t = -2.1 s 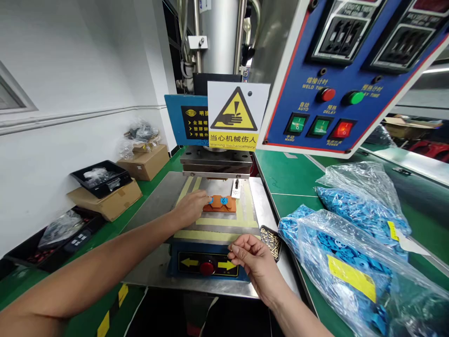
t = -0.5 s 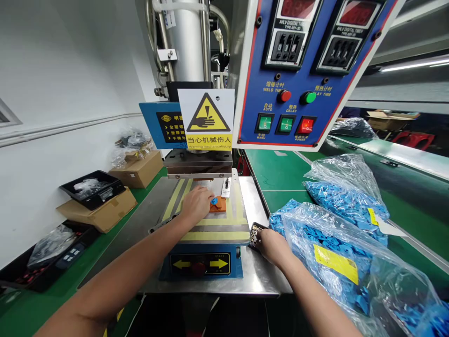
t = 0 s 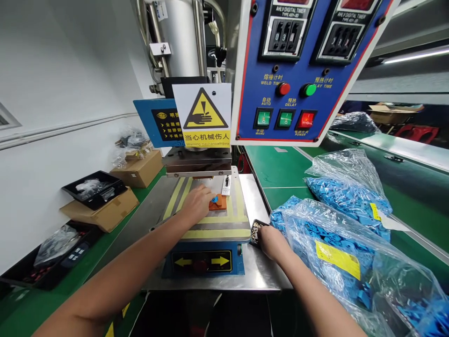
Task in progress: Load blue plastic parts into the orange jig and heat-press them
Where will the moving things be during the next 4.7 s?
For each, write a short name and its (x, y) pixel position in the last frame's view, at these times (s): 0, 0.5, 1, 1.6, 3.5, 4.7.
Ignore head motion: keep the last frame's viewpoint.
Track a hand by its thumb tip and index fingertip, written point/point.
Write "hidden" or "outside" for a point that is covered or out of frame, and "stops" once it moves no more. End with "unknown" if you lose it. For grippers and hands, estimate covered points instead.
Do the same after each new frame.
left hand: (209, 197)/(217, 198) (210, 196)/(214, 194) (216, 225)/(223, 217) (240, 230)/(245, 227) (198, 199)/(205, 201) (154, 265)/(158, 253)
right hand: (266, 239)/(261, 241) (264, 238)/(259, 238) (262, 234)/(258, 236) (246, 225)/(245, 230) (247, 234)/(246, 239) (218, 211)/(212, 198)

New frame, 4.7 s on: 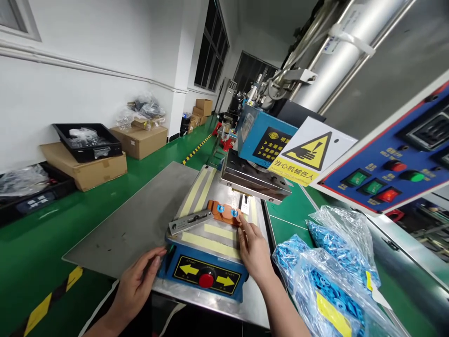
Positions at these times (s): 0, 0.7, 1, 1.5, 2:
right hand: (243, 231)/(238, 215) (242, 224)/(234, 212) stops

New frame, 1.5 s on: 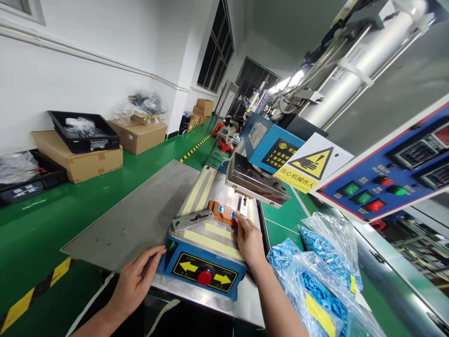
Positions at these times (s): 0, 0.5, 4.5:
left hand: (159, 260)/(165, 250) (159, 260)/(165, 250) (161, 205)/(163, 204)

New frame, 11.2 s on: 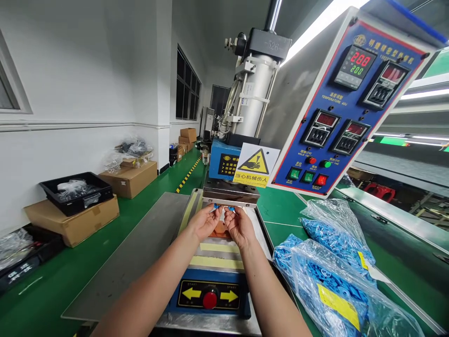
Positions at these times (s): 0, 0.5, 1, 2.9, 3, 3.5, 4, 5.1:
left hand: (215, 206)/(216, 203) (215, 205)/(215, 201) (217, 212)/(216, 210) outside outside outside outside (215, 236)/(214, 233)
right hand: (232, 207)/(232, 206) (233, 207)/(232, 206) (231, 209)/(230, 207) outside outside (328, 290)/(327, 285) (328, 273)/(333, 280) (248, 289)/(241, 282)

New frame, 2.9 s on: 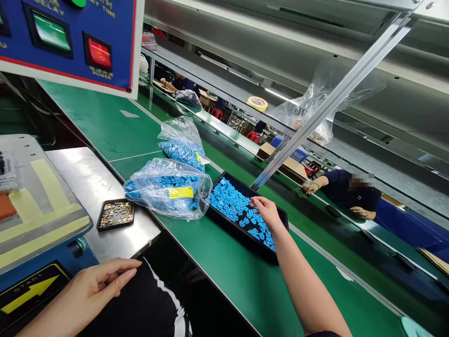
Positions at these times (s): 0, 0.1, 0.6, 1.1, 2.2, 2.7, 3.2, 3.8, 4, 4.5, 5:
small blue plastic part: hidden hidden hidden hidden (52, 269) (78, 262) outside outside outside outside outside
left hand: (138, 272)/(141, 266) (136, 277)/(141, 271) (102, 314)/(115, 307) (94, 316)/(109, 307) outside outside outside outside outside outside outside
right hand: (252, 199)/(250, 200) (242, 197)/(239, 198) (176, 185)/(176, 182) (174, 174)/(179, 176) outside (31, 269)/(45, 256) outside outside outside outside outside

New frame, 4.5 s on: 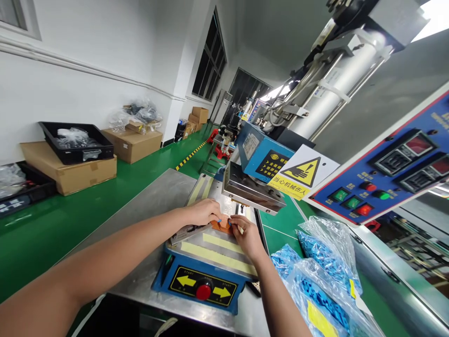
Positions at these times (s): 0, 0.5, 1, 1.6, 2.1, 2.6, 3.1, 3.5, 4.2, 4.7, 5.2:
left hand: (219, 218)/(222, 223) (218, 218)/(222, 221) (218, 218)/(223, 223) (224, 226)/(229, 223) (237, 301)/(253, 304) (248, 321)/(263, 326) (248, 327)/(263, 332) (254, 325)/(266, 330) (271, 281)/(277, 280) (270, 273)/(275, 277) (266, 272)/(273, 270)
right hand: (235, 225)/(226, 223) (233, 224)/(226, 222) (230, 230)/(226, 221) (271, 281)/(262, 272) (259, 283)/(252, 281) (256, 281)/(250, 277) (257, 280)/(253, 280) (257, 279)/(254, 277) (283, 270)/(277, 268) (280, 273)/(276, 270) (276, 274)/(273, 272)

